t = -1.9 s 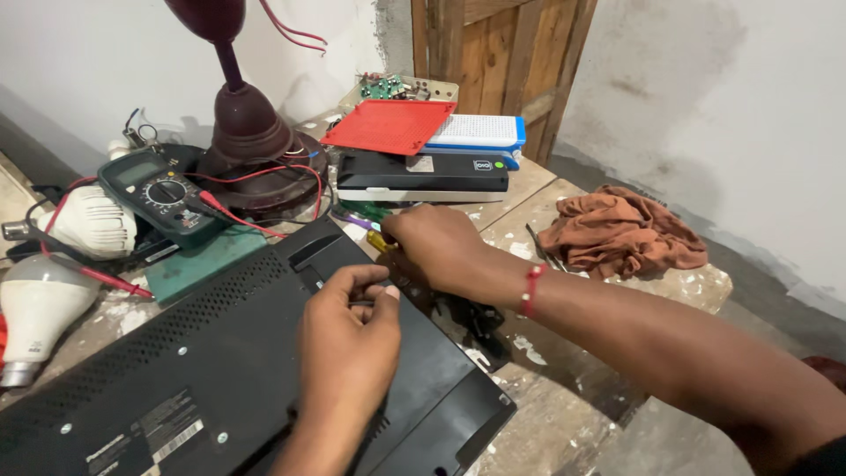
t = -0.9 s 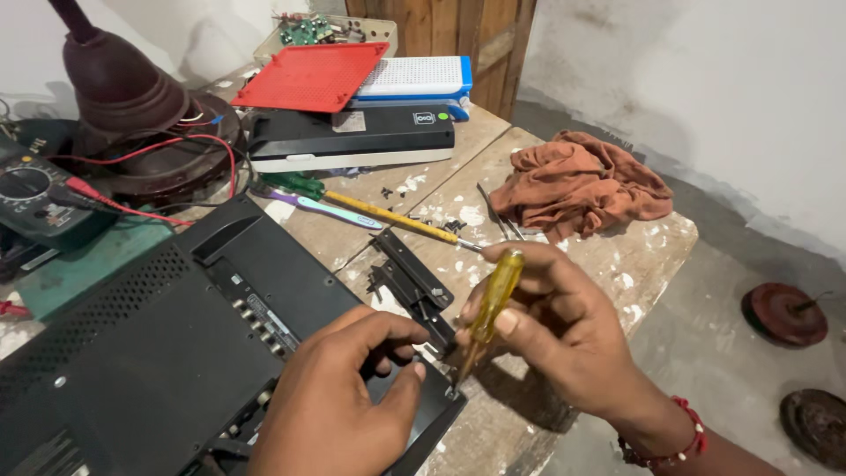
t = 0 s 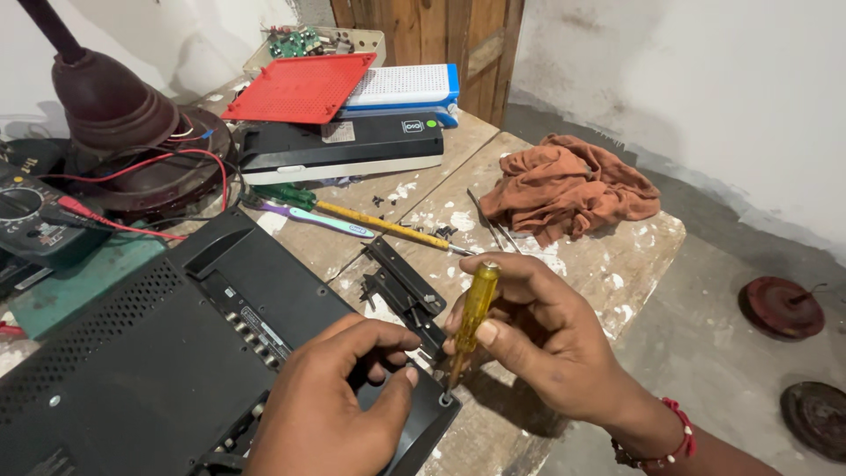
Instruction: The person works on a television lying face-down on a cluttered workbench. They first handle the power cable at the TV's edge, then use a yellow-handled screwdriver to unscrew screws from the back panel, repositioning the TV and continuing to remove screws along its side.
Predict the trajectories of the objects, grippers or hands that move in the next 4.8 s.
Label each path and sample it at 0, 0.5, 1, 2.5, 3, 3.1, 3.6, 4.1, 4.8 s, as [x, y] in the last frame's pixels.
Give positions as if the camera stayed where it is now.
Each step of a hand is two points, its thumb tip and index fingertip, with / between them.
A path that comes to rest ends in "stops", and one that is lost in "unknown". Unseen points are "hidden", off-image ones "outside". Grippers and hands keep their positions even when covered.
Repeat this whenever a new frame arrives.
short yellow-handled screwdriver: [471, 321] [458, 324] [450, 326] [448, 330] [446, 348] [448, 354] [469, 288] [394, 292] [388, 289]
small black screw: hidden hidden hidden hidden hidden hidden [470, 385] [463, 383] [438, 381]
left hand: [409, 376]/[412, 354] [419, 375]/[423, 358] [429, 382]/[427, 371] [408, 349]/[412, 331] [407, 351]/[412, 330] [409, 351]/[416, 331] [424, 354]/[424, 337] [397, 332]/[392, 314] [388, 327]/[381, 317]
right hand: [488, 327]/[472, 268] [470, 341]/[458, 273] [450, 348]/[428, 264] [455, 319]/[423, 261] [448, 361]/[416, 295] [449, 365]/[420, 301] [476, 270]/[475, 213] [460, 376]/[452, 357] [452, 379]/[446, 369]

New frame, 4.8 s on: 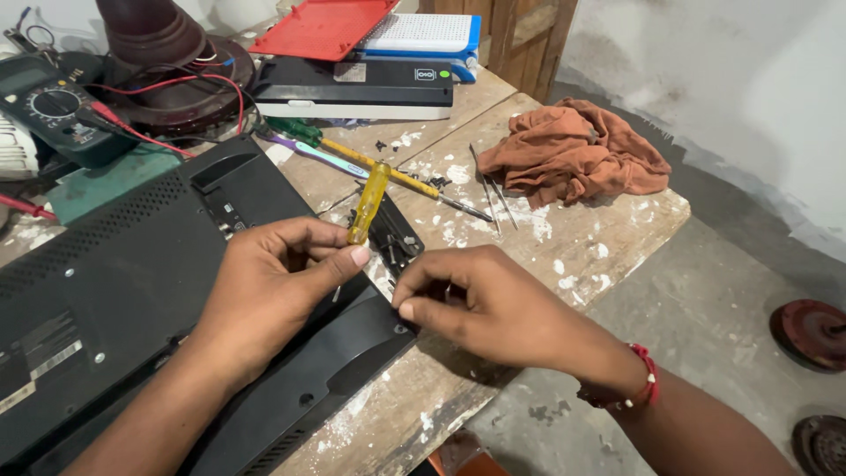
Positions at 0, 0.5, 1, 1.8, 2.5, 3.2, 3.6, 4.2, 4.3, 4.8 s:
short yellow-handled screwdriver: [364, 221] [365, 218] [390, 248] [396, 271] [386, 275] [410, 292] [414, 277] [406, 274] [404, 276] [398, 277]
small black screw: [399, 315] [410, 311] [421, 306] hidden hidden [487, 344] [481, 337] [439, 359] [440, 360] hidden
left hand: [361, 258]/[358, 250] [362, 259]/[361, 250] [377, 276]/[372, 267] [366, 290]/[367, 301] [361, 296]/[357, 306] [388, 315]/[372, 327] [398, 297]/[384, 303] [392, 292]/[376, 294] [387, 294]/[372, 298] [379, 301]/[368, 308]
right hand: [410, 313]/[408, 304] [409, 330]/[404, 323] [429, 291]/[423, 289] [432, 328]/[427, 318] [465, 379]/[433, 358] [497, 343]/[494, 325] [490, 337]/[490, 326] [445, 349]/[445, 352] [446, 352]/[446, 354] [434, 355]/[421, 345]

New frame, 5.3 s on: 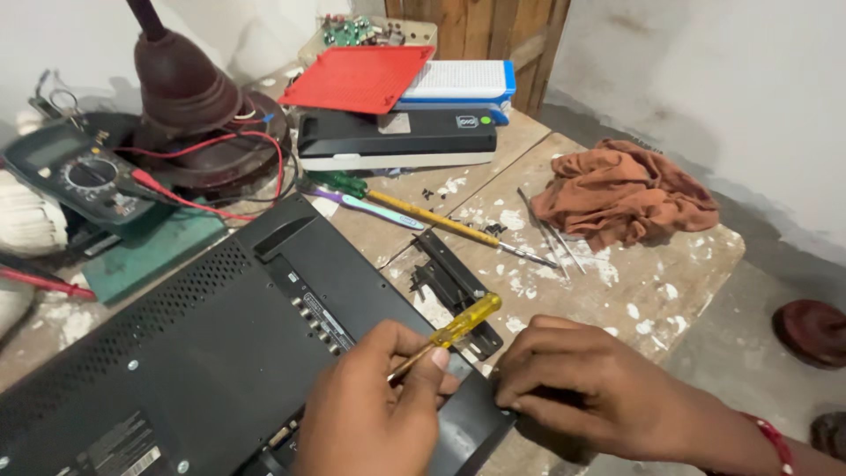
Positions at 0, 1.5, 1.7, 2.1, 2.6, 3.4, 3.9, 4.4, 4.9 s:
short yellow-handled screwdriver: [452, 332] [516, 303] [481, 300] [455, 310] stops
left hand: [436, 355]/[429, 366] [500, 332]/[483, 321] [470, 327]/[448, 321] [446, 337]/[430, 337] stops
right hand: [520, 415]/[510, 403] [529, 315]/[500, 317] [535, 393]/[534, 376] [528, 383]/[526, 372] [501, 385]/[495, 379] [505, 398]/[508, 388] [507, 401]/[503, 389] [517, 412]/[506, 402] [498, 401]/[500, 389]

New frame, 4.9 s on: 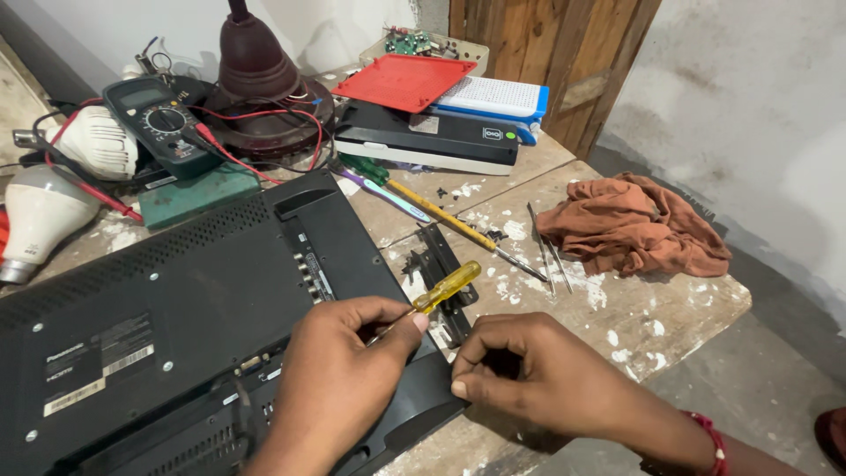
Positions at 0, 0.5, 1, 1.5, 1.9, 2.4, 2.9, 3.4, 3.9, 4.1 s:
short yellow-handled screwdriver: [434, 296] [434, 296] [435, 297] [440, 300] [469, 336] [465, 327] [465, 315] [509, 314] [514, 329] [520, 324]
left hand: [424, 313]/[411, 320] [422, 315]/[410, 323] [423, 316]/[413, 327] [426, 324]/[418, 327] [447, 362]/[443, 351] [447, 383]/[436, 371] [458, 385]/[440, 356] [449, 395]/[437, 376] [446, 388]/[443, 371] [449, 387]/[443, 375]
right hand: [460, 391]/[467, 383] [469, 400]/[467, 390] [480, 397]/[473, 390] [473, 400]/[463, 387] [470, 394]/[467, 376] [461, 387]/[485, 313] [464, 327]/[463, 334] [519, 308]/[501, 295] [518, 332]/[503, 315] [523, 329]/[509, 310]

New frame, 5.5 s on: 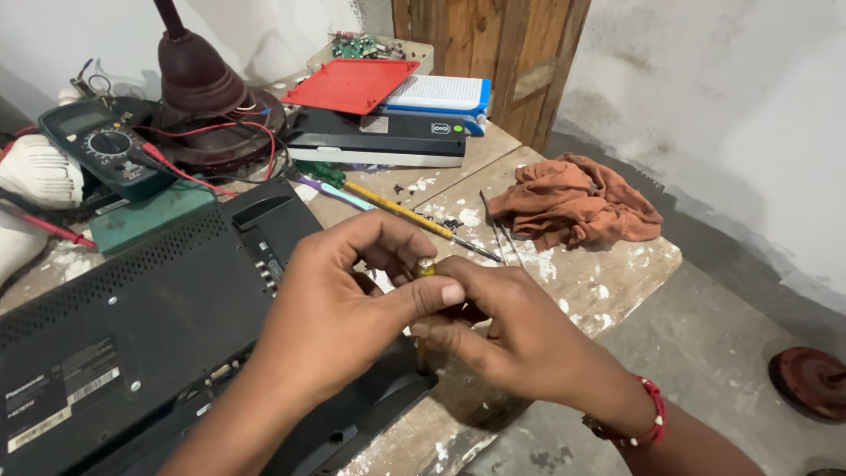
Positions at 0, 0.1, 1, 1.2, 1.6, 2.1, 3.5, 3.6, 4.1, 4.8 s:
short yellow-handled screwdriver: [423, 311] [422, 309] [404, 321] [415, 323] [419, 311] [339, 292] [372, 359] [372, 358] [373, 362] hidden
left hand: [453, 288]/[433, 259] [441, 284]/[431, 261] [396, 302]/[405, 272] [396, 316]/[408, 285] [402, 293]/[405, 259] [348, 257]/[368, 235] [413, 418]/[384, 368] [414, 417]/[386, 365] [417, 419]/[386, 367] [415, 419]/[382, 374]
right hand: [421, 332]/[423, 297] [423, 332]/[431, 298] [414, 353]/[417, 318] [415, 355]/[420, 316] [430, 345]/[419, 316] [450, 357]/[450, 351] [448, 355]/[446, 350] [448, 359]/[444, 352] [438, 362]/[428, 350] [433, 372]/[435, 361]

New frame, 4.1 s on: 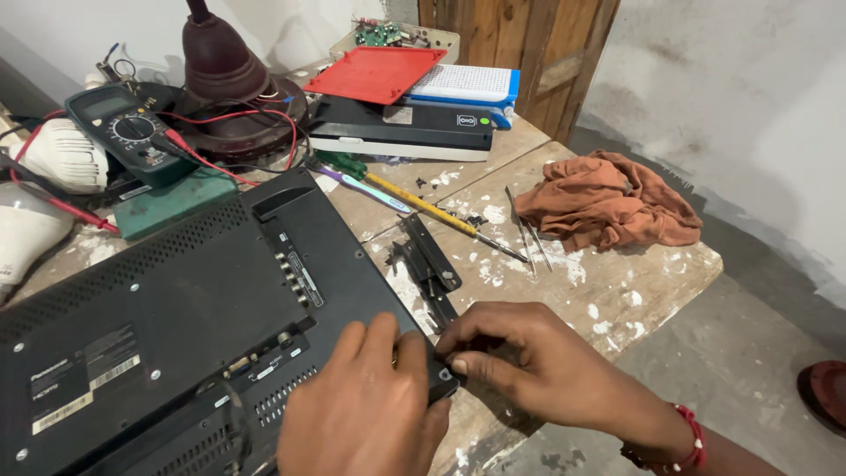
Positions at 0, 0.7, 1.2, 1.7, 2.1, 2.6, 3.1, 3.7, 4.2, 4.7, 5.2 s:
short yellow-handled screwdriver: [394, 360] hidden hidden hidden [344, 341] [338, 330] [333, 366] [356, 362] [360, 357] [363, 355] [368, 351]
left hand: [438, 420]/[407, 365] [436, 420]/[403, 372] [438, 419]/[405, 367] [416, 412]/[395, 345] [400, 377]/[396, 345] [393, 342]/[392, 319] [372, 303]/[391, 281] [390, 291]/[418, 272] [384, 286]/[406, 263] stops
right hand: [461, 363]/[451, 350] [456, 373]/[459, 362] [461, 376]/[458, 357] [457, 383]/[450, 365] [463, 383]/[451, 373] [450, 377]/[448, 369] [454, 372]/[446, 362] [459, 372]/[455, 361] [458, 368]/[453, 358] [458, 380]/[457, 361] [456, 373]/[461, 354]

